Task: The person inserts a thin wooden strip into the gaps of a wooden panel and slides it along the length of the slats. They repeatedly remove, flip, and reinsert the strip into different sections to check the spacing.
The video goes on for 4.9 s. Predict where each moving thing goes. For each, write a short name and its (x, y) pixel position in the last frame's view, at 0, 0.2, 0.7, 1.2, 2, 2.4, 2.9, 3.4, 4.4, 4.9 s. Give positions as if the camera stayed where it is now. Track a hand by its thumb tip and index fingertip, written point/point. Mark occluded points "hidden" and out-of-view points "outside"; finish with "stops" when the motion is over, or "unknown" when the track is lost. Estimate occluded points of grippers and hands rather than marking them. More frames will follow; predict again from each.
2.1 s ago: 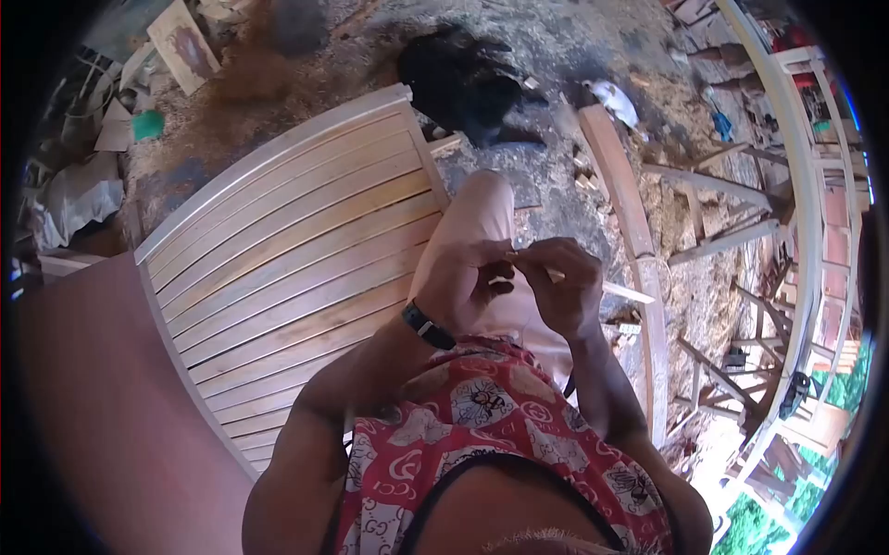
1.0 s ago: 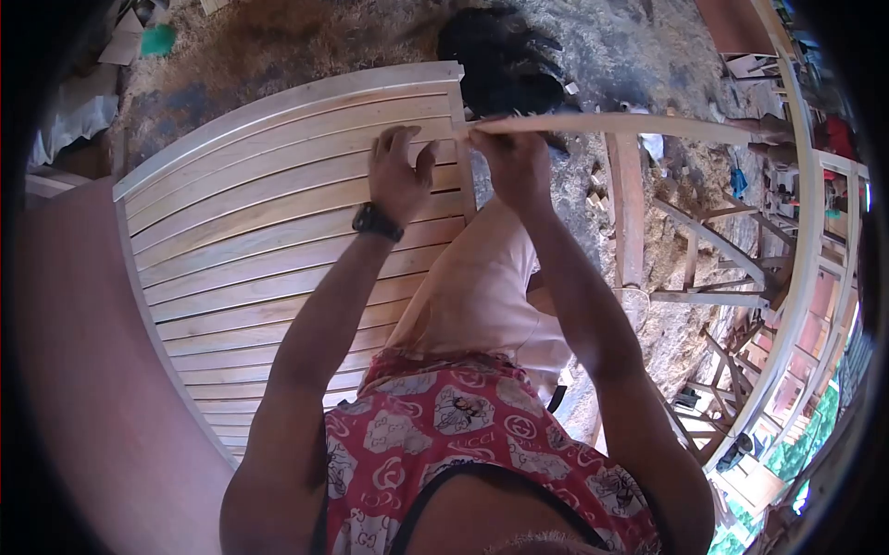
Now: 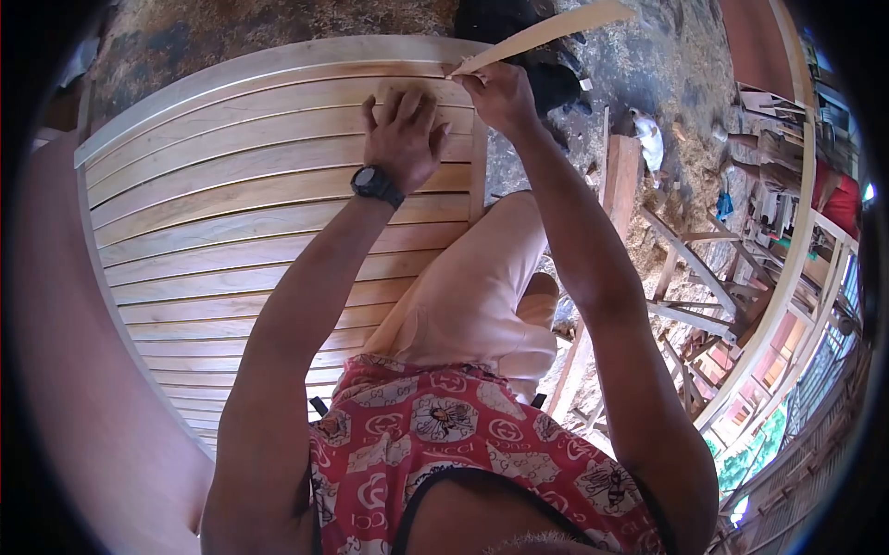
thin wooden strip: (539, 35) (539, 35) (537, 36) (533, 34) (532, 49) (394, 54) (412, 40) (601, 107) (422, 59) (418, 46)
left hand: (445, 127)/(433, 101) (429, 105)/(422, 87) (427, 100)/(424, 85) (424, 101)/(427, 95) (424, 101)/(428, 93) (424, 105)/(427, 98) (425, 102)/(426, 92) (430, 131)/(424, 90) (410, 103)/(417, 93) (404, 104)/(414, 95)
right hand: (456, 78)/(455, 71) (458, 78)/(456, 69) (461, 79)/(459, 68) (463, 77)/(460, 66) (482, 103)/(482, 89) (475, 126)/(478, 116) (472, 119)/(476, 112) (491, 104)/(492, 100) (449, 137)/(453, 126) (447, 143)/(450, 125)

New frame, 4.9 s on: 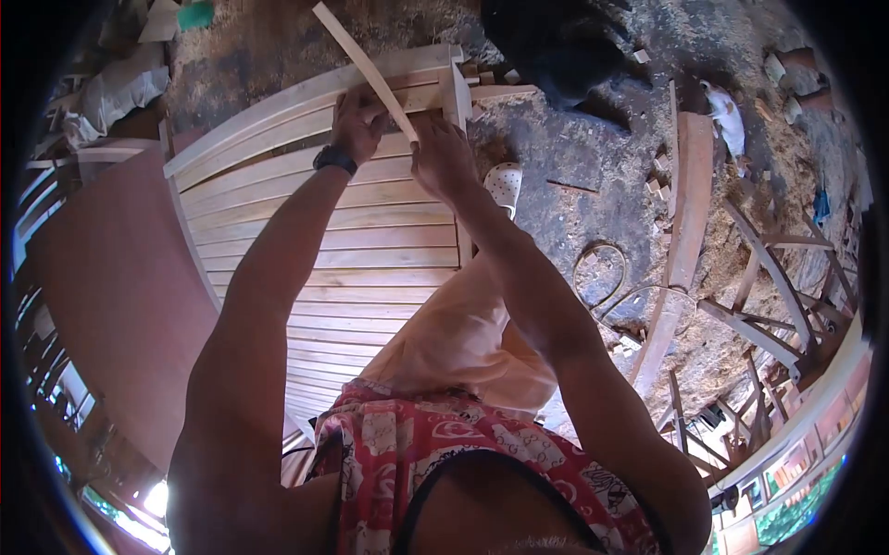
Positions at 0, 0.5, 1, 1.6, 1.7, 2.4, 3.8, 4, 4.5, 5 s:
thin wooden strip: (368, 69) (464, 56) (556, 189) (472, 90) (468, 84) (447, 54) (439, 26) (417, 26) (415, 28) (403, 34)
left hand: (387, 114)/(393, 105) (391, 111)/(393, 103) (409, 117)/(402, 93) (411, 153)/(399, 105) (410, 153)/(399, 106) (404, 146)/(397, 110) (398, 138)/(393, 113) stops
right hand: (416, 145)/(418, 128) (426, 126)/(436, 116) (465, 208)/(472, 200) (424, 122)/(427, 111) (426, 118)/(429, 108) (420, 107)/(416, 98) (411, 79)/(407, 71) (403, 82)/(397, 72) (406, 81)/(404, 73) (399, 80)/(393, 73)

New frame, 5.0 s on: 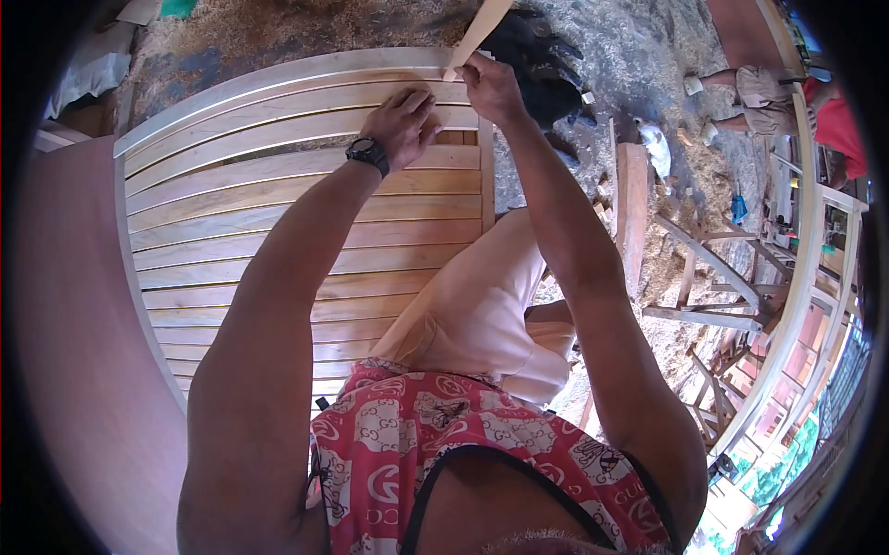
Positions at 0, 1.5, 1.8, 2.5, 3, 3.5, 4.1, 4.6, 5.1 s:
thin wooden strip: (479, 28) (502, 60) (507, 46) (506, 54) (530, 54) (497, 89) (502, 85) stops
left hand: (434, 126)/(430, 100) (437, 127)/(441, 113) (437, 127)/(440, 114) (437, 127)/(440, 114) (435, 125)/(443, 113) (425, 127)/(439, 122) (429, 161)/(435, 126) (431, 150)/(432, 123) (431, 148)/(432, 127)
right hand: (459, 67)/(455, 60) (464, 100)/(463, 90) (468, 92)/(466, 82) (462, 98)/(462, 89) (478, 101)/(476, 92) (461, 126)/(455, 116) stops

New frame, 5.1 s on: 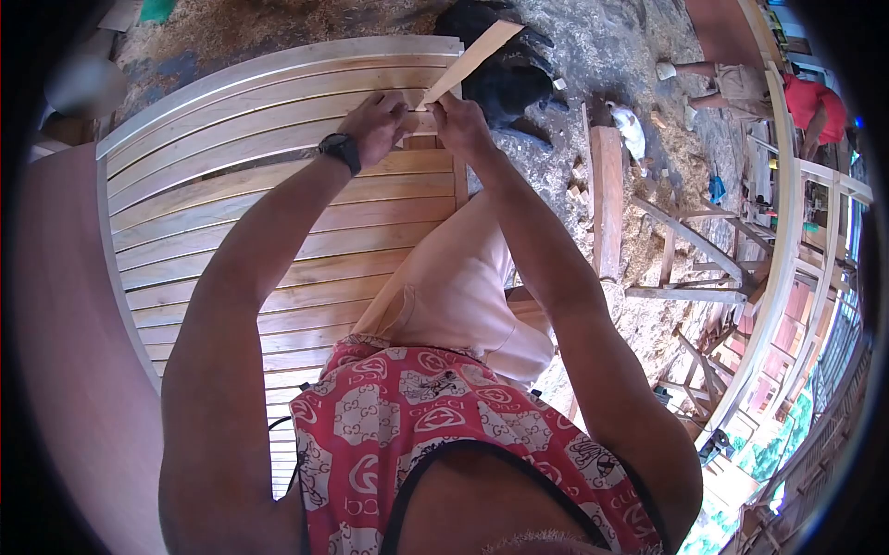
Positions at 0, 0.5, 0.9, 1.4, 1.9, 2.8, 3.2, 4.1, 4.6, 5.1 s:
thin wooden strip: (469, 61) (483, 49) (473, 98) (466, 89) (467, 88) (466, 82) (476, 99) (472, 113) (388, 162) (375, 203)
left hand: (404, 130)/(404, 110) (406, 146)/(404, 123) (406, 169)/(411, 127) (403, 158)/(410, 128) (402, 155)/(407, 128) (404, 164)/(407, 144) (411, 192)/(410, 152) (411, 195)/(409, 150) (413, 197)/(411, 155) (405, 187)/(407, 147)
right hand: (429, 104)/(430, 96) (431, 100)/(432, 91) (433, 136)/(431, 124) (433, 133)/(431, 121) (432, 132)/(432, 120) (434, 131)/(434, 120) (439, 153)/(436, 143) (438, 154)/(439, 141) (461, 183)/(457, 172) (458, 189)/(447, 174)

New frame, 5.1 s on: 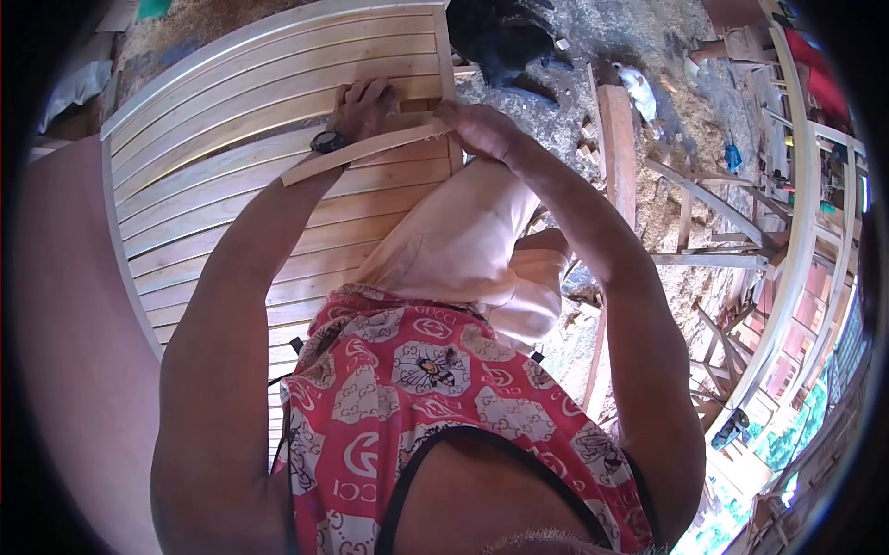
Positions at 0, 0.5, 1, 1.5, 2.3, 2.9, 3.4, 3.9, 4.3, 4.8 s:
thin wooden strip: (364, 147) (360, 148) (361, 147) (358, 140) (375, 69) (511, 23) (516, 57) (472, 40) (463, 58) (460, 53)
left hand: (394, 129)/(394, 89) (385, 116)/(395, 91) (411, 139)/(398, 93) (402, 137)/(395, 93) (399, 134)/(398, 100) (404, 134)/(399, 99) (399, 129)/(392, 93) stops
right hand: (450, 129)/(437, 115) (446, 128)/(443, 117) (448, 136)/(444, 128) (446, 132)/(439, 117) (447, 108)/(451, 94) (445, 65)/(444, 62) (446, 91)/(451, 79) (424, 87)/(426, 82) stops

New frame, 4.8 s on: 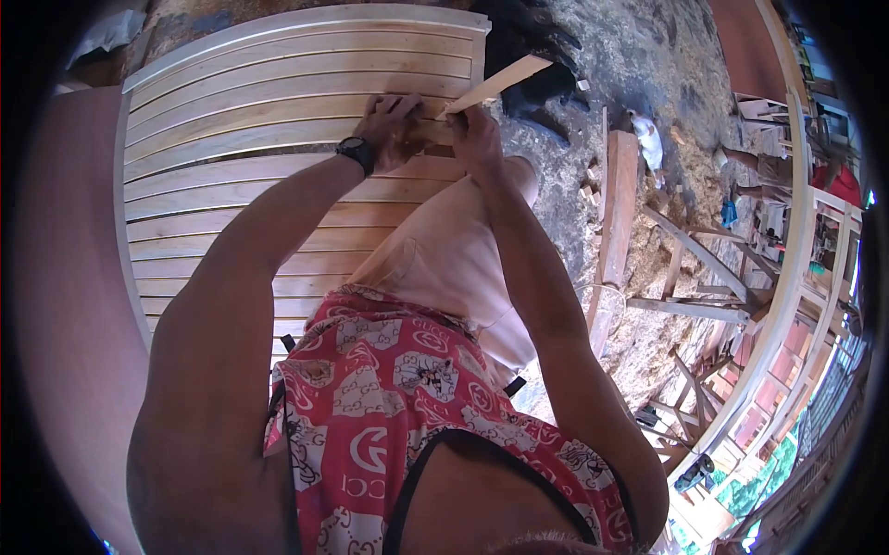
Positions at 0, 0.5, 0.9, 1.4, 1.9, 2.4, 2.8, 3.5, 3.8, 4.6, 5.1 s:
thin wooden strip: (495, 85) (493, 84) (495, 83) (492, 65) (512, 133) (490, 137) (489, 127) (494, 114) (494, 114) (495, 113) (526, 127)
left hand: (424, 144)/(424, 115) (424, 145)/(424, 112) (420, 137)/(424, 110) (418, 139)/(432, 126) (421, 138)/(429, 134) (418, 172)/(432, 134) (419, 168)/(432, 134) (419, 161)/(431, 134) (421, 164)/(431, 140) (422, 170)/(422, 162) (428, 193)/(426, 159)
right hand: (451, 112)/(453, 106) (458, 120)/(458, 103) (456, 119)/(458, 104) (458, 105)/(459, 98) (465, 143)/(464, 132) (461, 145)/(455, 138) (457, 145)/(455, 134) (459, 144)/(459, 129) (465, 146)/(463, 125) (460, 142)/(461, 124) (473, 155)/(472, 146)

